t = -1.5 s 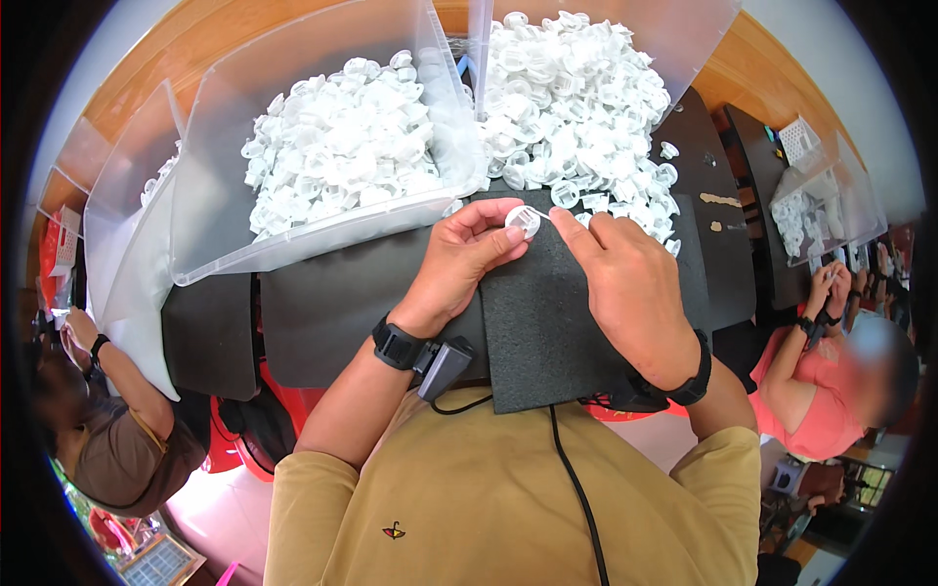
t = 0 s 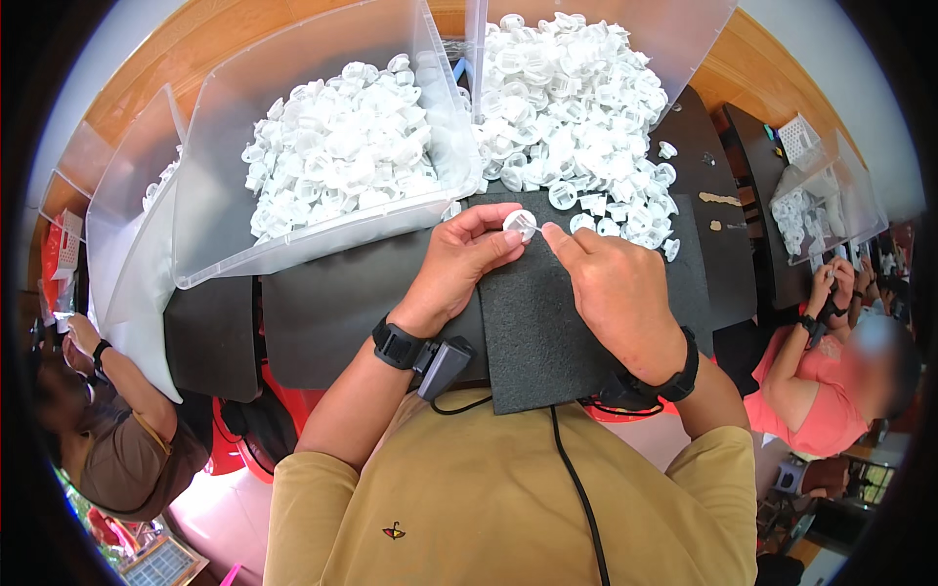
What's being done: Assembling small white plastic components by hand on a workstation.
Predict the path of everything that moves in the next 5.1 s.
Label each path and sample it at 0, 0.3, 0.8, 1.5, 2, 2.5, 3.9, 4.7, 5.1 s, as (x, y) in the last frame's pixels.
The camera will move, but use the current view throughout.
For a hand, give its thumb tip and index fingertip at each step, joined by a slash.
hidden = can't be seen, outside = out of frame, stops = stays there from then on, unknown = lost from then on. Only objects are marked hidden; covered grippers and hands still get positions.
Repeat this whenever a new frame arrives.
right hand: (577, 263)/(561, 230) (571, 268)/(559, 237) (586, 257)/(568, 226) (575, 265)/(553, 235) (585, 259)/(572, 224) (572, 264)/(558, 230) (588, 244)/(570, 220) (581, 262)/(555, 230) (572, 265)/(551, 234)

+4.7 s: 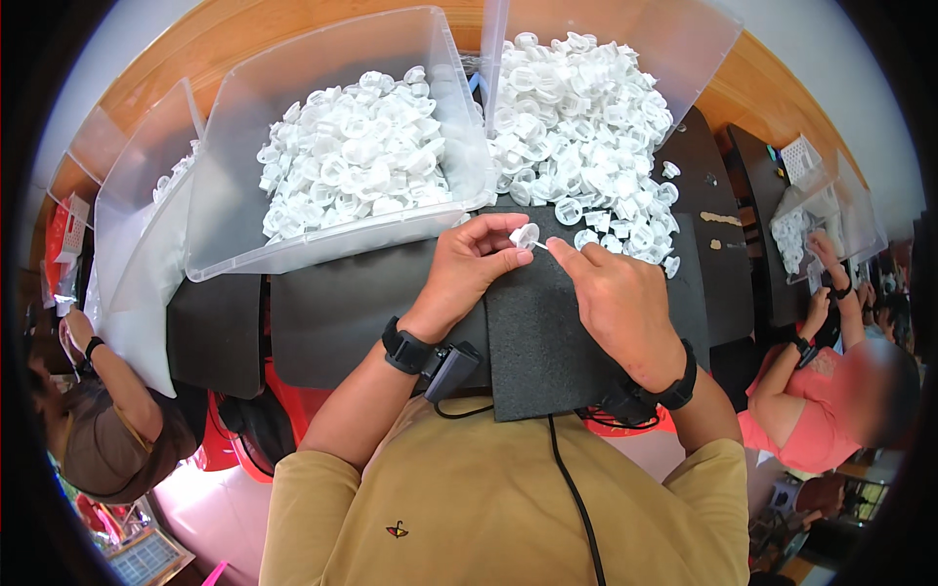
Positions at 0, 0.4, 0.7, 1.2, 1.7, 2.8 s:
right hand: (584, 276)/(561, 245) (576, 278)/(556, 248) (569, 283)/(556, 251) (578, 278)/(563, 244) (569, 279)/(554, 248) (564, 279)/(550, 250)

